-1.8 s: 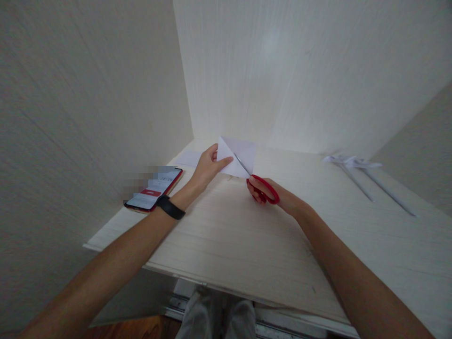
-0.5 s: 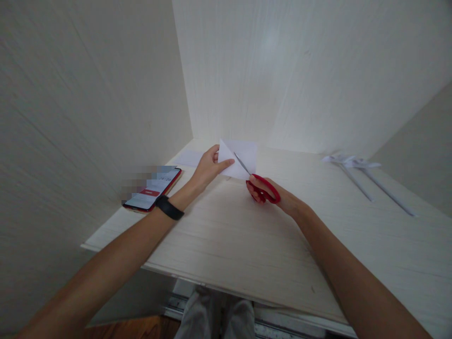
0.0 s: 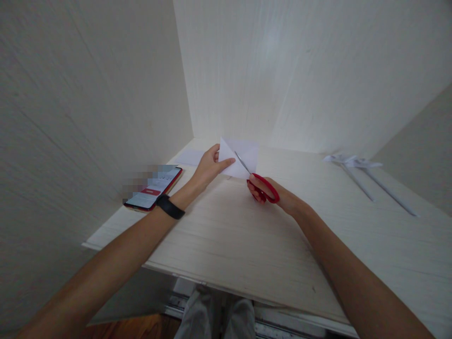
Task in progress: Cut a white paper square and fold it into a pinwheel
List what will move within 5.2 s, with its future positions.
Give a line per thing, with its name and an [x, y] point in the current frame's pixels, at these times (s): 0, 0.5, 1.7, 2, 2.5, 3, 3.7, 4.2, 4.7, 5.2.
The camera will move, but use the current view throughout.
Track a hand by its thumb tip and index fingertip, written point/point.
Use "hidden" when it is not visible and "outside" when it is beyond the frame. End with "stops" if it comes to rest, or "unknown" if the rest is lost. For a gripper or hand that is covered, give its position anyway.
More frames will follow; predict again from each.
white paper square: [238, 158] [238, 159] [235, 156] [222, 143] [242, 166] [248, 164] [236, 157] [224, 144] [229, 143] [229, 144]
red-handled scissors: [256, 180] [255, 181] [257, 179] [258, 178] [272, 167] [275, 165] [269, 168] [259, 177] [256, 179] [255, 181]
left hand: [238, 159]/[232, 150] [238, 160]/[232, 150] [235, 156]/[229, 150] [222, 146]/[220, 142] [240, 168]/[241, 157] [242, 166]/[241, 155] [235, 162]/[232, 159] [221, 148]/[219, 146] [224, 147]/[220, 144] [225, 147]/[221, 145]
right hand: [247, 175]/[255, 192] [247, 176]/[255, 193] [251, 174]/[254, 193] [255, 171]/[253, 190] [257, 166]/[262, 172] [258, 172]/[264, 173] [265, 159]/[258, 175] [253, 171]/[250, 186] [251, 174]/[248, 193] [251, 174]/[249, 194]

